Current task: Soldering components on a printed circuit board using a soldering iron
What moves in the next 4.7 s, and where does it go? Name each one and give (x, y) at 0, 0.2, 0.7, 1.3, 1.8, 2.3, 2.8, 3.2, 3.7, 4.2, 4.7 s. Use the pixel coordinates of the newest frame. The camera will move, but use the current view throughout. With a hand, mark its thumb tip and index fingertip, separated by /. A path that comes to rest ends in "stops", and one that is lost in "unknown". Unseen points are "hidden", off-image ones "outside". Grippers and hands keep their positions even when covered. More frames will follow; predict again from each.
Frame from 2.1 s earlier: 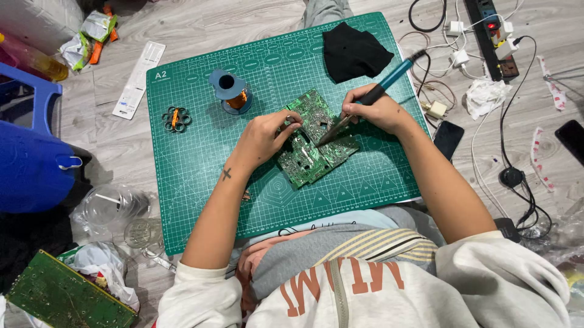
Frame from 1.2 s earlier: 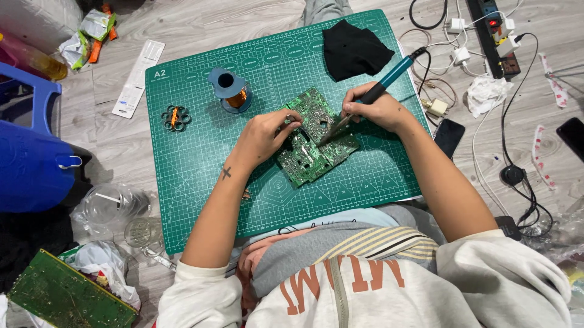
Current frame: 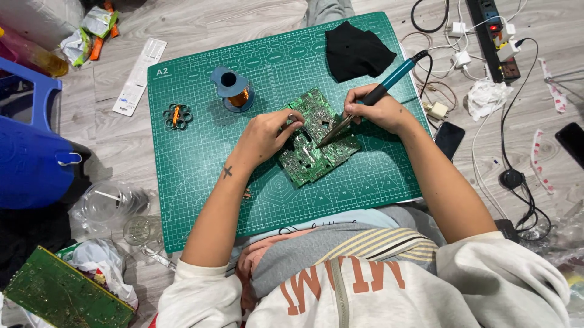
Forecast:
teal and black soldering iron: (373, 96) (373, 96) (374, 96) (379, 102) (379, 154) (385, 168) (388, 166) stops
right hand: (343, 109)/(348, 114) (345, 110)/(349, 116) (345, 112)/(351, 117) (348, 118)/(352, 122) (351, 164)/(351, 153) (360, 170)/(355, 163) (365, 164)/(356, 159) stops

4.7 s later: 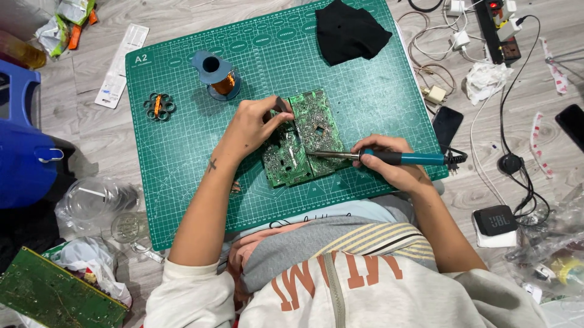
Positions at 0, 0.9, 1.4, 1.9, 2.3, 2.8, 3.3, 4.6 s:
teal and black soldering iron: (385, 158) (386, 128) (389, 127) (389, 126) (392, 126) (393, 127) (382, 131) (412, 122)
metal tweezers: (283, 107) (278, 101) (279, 100) (278, 100) (278, 101) (278, 103) (280, 104) (278, 118)
right hand: (363, 155)/(354, 149) (361, 131)/(351, 128) (366, 129)/(355, 127) (366, 128)/(356, 128) (366, 129)/(356, 129) (367, 130)/(356, 130) (356, 133)/(345, 132) (377, 120)/(375, 119)

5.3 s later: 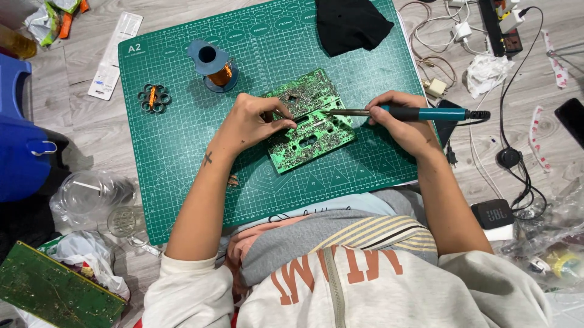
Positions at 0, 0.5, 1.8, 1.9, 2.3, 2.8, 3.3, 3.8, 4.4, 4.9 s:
teal and black soldering iron: (404, 114) (404, 114) (399, 113) (405, 106) (375, 52) (371, 54) (371, 54) (372, 61) (382, 99) (383, 98)
small green circuit board: (305, 120) (306, 120) (306, 121) (305, 120) (309, 131) (299, 136) stops
right hand: (373, 108)/(369, 108) (370, 111)/(367, 110) (367, 110)/(362, 108) (371, 104)/(367, 102) (339, 71)/(337, 63) (342, 70)/(341, 73) (339, 70)/(339, 74) (341, 77)/(337, 79) (352, 111)/(343, 103) (355, 103)/(344, 102)

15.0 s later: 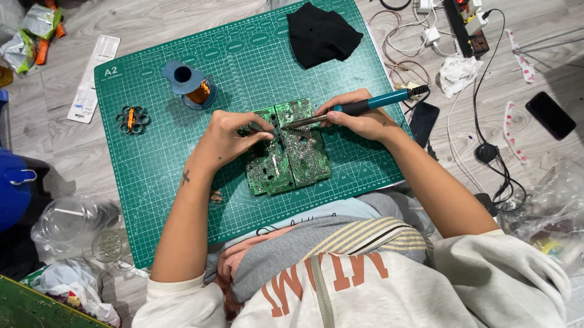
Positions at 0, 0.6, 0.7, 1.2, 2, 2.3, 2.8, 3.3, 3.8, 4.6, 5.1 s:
teal and black soldering iron: (355, 107) (356, 107) (356, 106) (357, 105) (357, 106) (356, 106) (356, 106) (356, 105) (356, 104) (354, 106) (340, 102)
metal tweezers: (256, 127) (256, 128) (256, 128) (258, 128) (260, 128) (259, 128) (259, 127) (262, 127) (260, 128) (259, 128) (245, 135)
left hand: (271, 135)/(269, 130) (270, 135)/(271, 131) (269, 135)/(270, 131) (271, 136)/(273, 133) (271, 136)/(273, 131) (271, 135)/(273, 131) (270, 135)/(273, 131) (269, 134)/(274, 131) (268, 137)/(274, 130) (265, 137)/(272, 131) (256, 142)/(260, 138)
right hand: (328, 115)/(319, 115) (329, 114)/(320, 114) (329, 113)/(320, 114) (329, 110)/(321, 112) (330, 111)/(320, 112) (329, 112)/(320, 113) (330, 112)/(320, 111) (328, 112)/(319, 113) (330, 110)/(320, 110) (328, 111)/(319, 112) (313, 114)/(305, 112)

